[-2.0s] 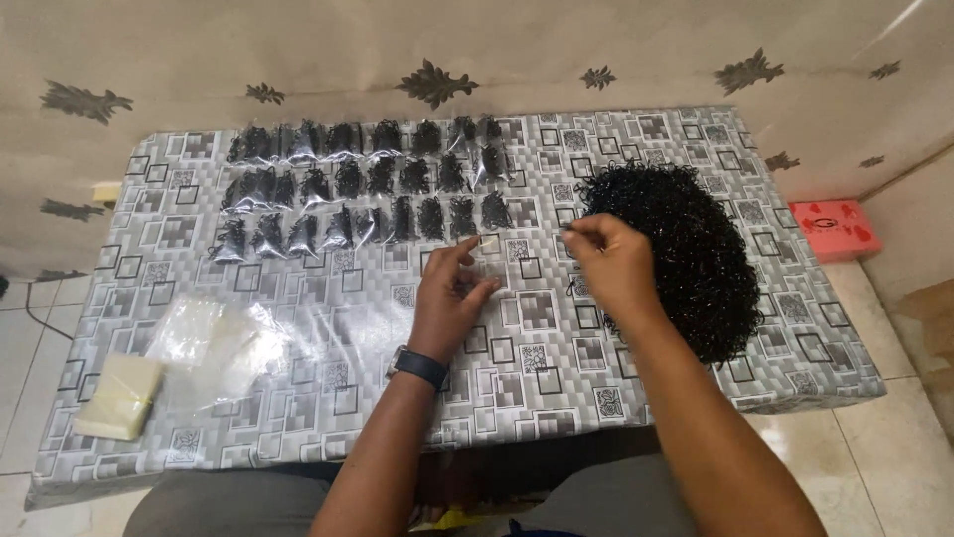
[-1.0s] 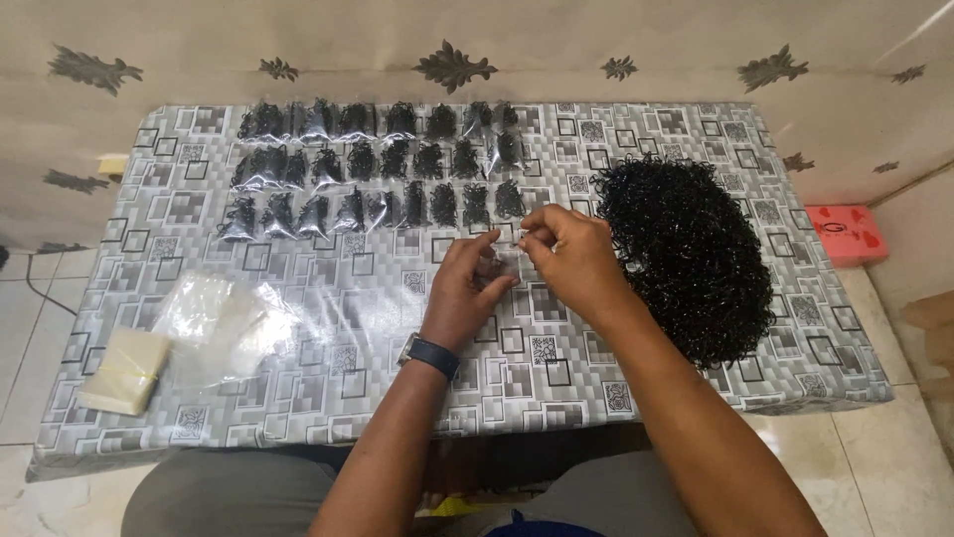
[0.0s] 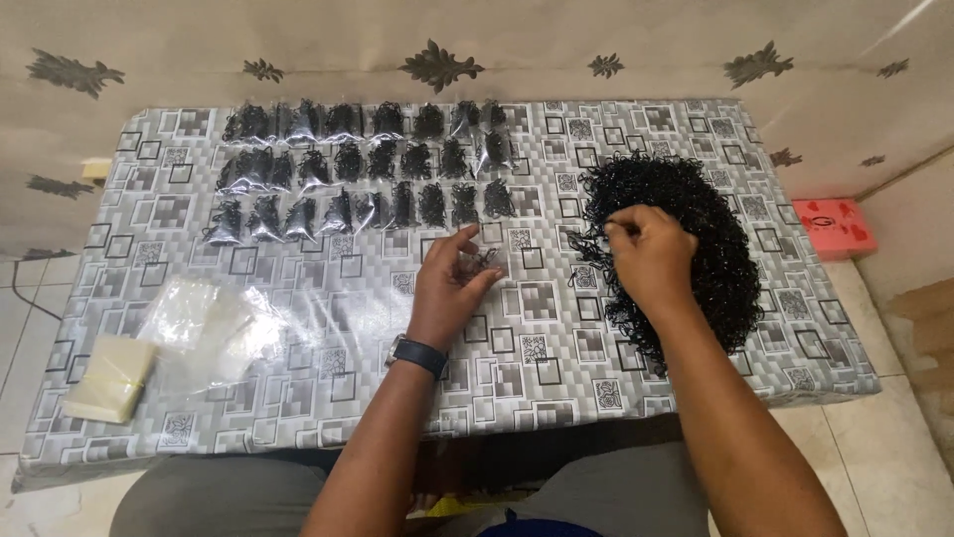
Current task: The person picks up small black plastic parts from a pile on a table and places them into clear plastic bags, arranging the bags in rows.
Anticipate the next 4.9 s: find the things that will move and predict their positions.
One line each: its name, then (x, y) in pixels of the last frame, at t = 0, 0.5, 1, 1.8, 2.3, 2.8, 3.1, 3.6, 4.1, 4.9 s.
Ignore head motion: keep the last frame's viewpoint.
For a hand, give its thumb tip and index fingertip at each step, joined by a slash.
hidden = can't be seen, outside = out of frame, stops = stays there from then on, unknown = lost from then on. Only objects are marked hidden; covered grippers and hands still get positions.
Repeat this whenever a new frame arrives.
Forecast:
right hand: (609, 233)/(609, 225) (519, 250)/(513, 238) (518, 248)/(508, 234) (542, 230)/(533, 204) (608, 245)/(605, 238) (523, 247)/(519, 237) (519, 255)/(511, 241) (518, 254)/(510, 238) (518, 250)/(504, 228) (518, 244)/(503, 233)

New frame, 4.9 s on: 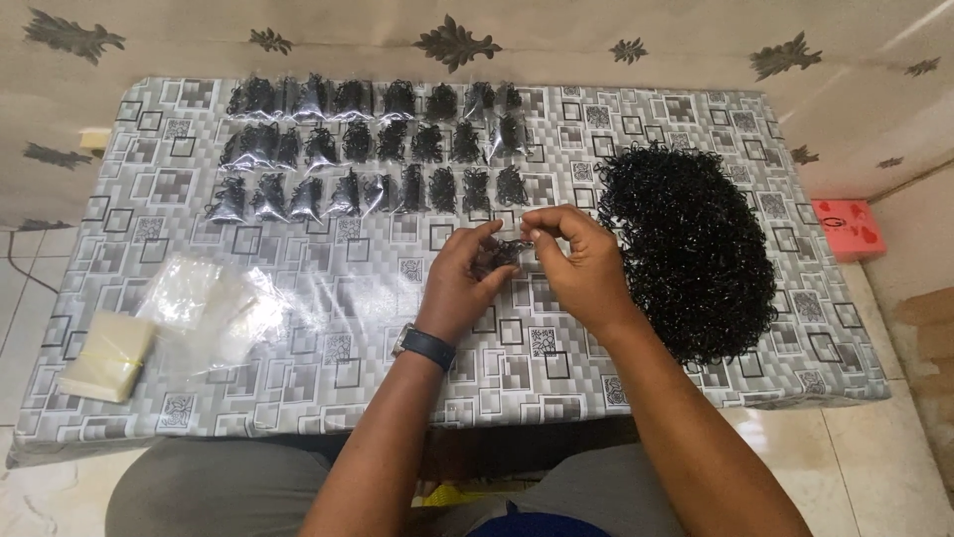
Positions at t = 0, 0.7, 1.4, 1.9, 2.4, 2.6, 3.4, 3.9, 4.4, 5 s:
right hand: (536, 234)/(521, 221) (527, 278)/(525, 254) (537, 275)/(529, 268) (531, 278)/(531, 272) (531, 278)/(532, 276) (536, 275)/(535, 276) (541, 274)/(535, 266) stops

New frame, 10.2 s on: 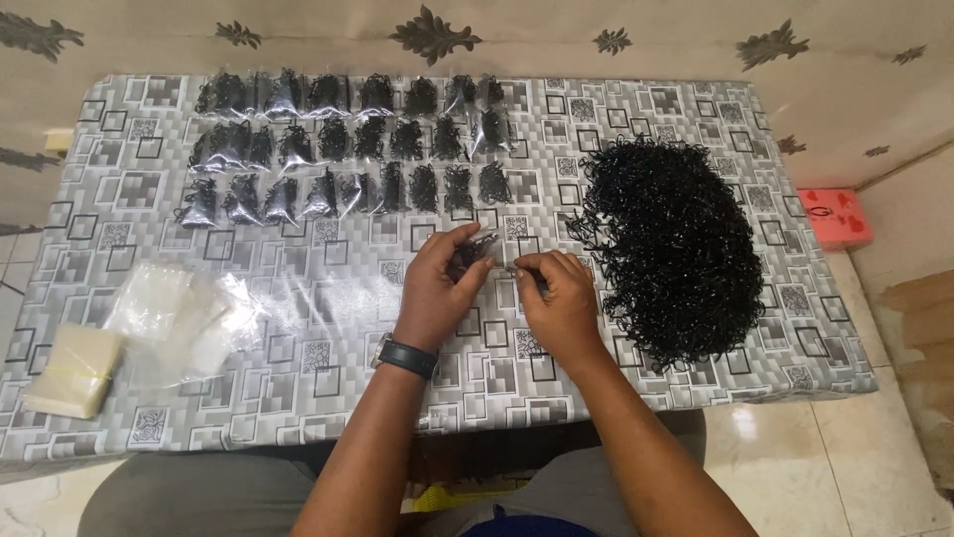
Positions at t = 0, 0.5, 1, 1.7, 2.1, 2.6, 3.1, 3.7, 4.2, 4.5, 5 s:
small clear plastic bag of black parts: (471, 254) (471, 253) (469, 253) (473, 258) (474, 270) (483, 283) (482, 279) (459, 276) (461, 271) (463, 276) (470, 283)
left hand: (489, 261)/(478, 225) (488, 261)/(476, 225) (487, 261)/(476, 225) (491, 269)/(481, 229) (494, 284)/(481, 234) (496, 299)/(490, 249) (494, 297)/(487, 246) (481, 292)/(459, 239) (476, 294)/(459, 241) (482, 294)/(474, 252) (487, 298)/(484, 252)
right hand: (523, 273)/(517, 267) (523, 272)/(517, 266) (523, 272)/(517, 266) (525, 271)/(517, 265) (522, 276)/(517, 269) (517, 268)/(511, 253) (517, 272)/(503, 258) (549, 264)/(547, 245) (604, 278)/(607, 255) (598, 265)/(594, 256) (500, 263)/(491, 253)

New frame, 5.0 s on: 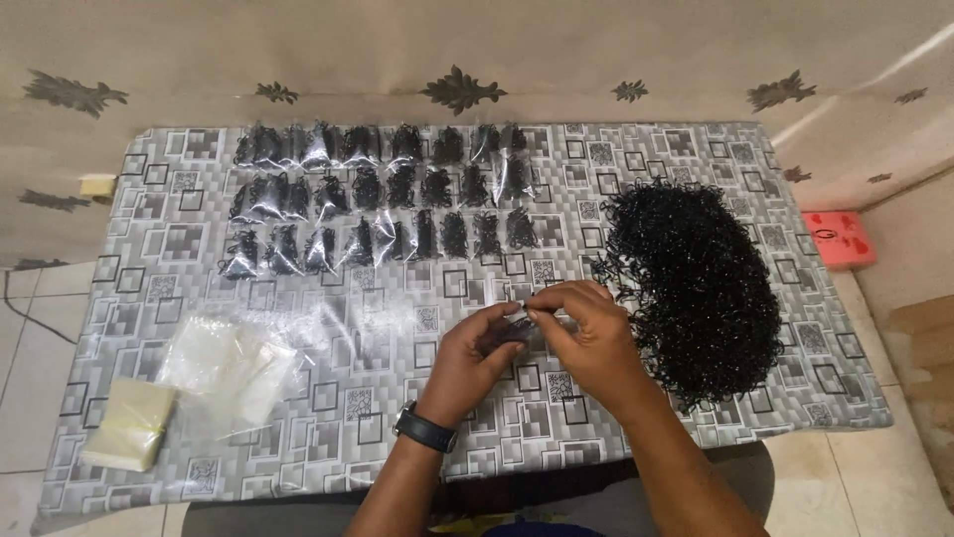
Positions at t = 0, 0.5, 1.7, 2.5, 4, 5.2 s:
small clear plastic bag of black parts: (505, 330) (496, 315) (510, 328) (516, 330) (260, 200) (254, 199)
left hand: (522, 344)/(518, 299) (513, 341)/(500, 293) (524, 346)/(519, 307) (526, 348)/(524, 307) (289, 199)/(270, 180) (444, 344)/(433, 303)
right hand: (537, 314)/(529, 306) (565, 319)/(550, 301) (542, 314)/(529, 311) (557, 306)/(536, 306) (544, 405)/(533, 383) (539, 394)/(532, 362)

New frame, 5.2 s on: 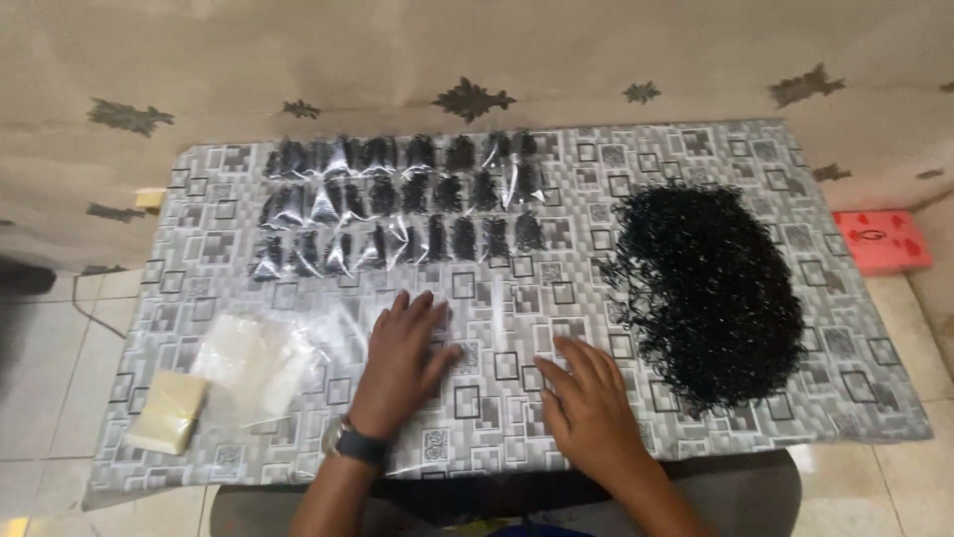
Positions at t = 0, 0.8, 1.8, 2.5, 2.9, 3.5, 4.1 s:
left hand: (452, 342)/(442, 303) (470, 358)/(453, 320) (454, 350)/(451, 319) (459, 350)/(459, 325) stops
right hand: (547, 394)/(539, 362) (569, 316)/(608, 283) (637, 321)/(662, 298) (670, 332)/(672, 304) (697, 354)/(702, 311) (713, 326)/(720, 295) (705, 352)/(698, 324)

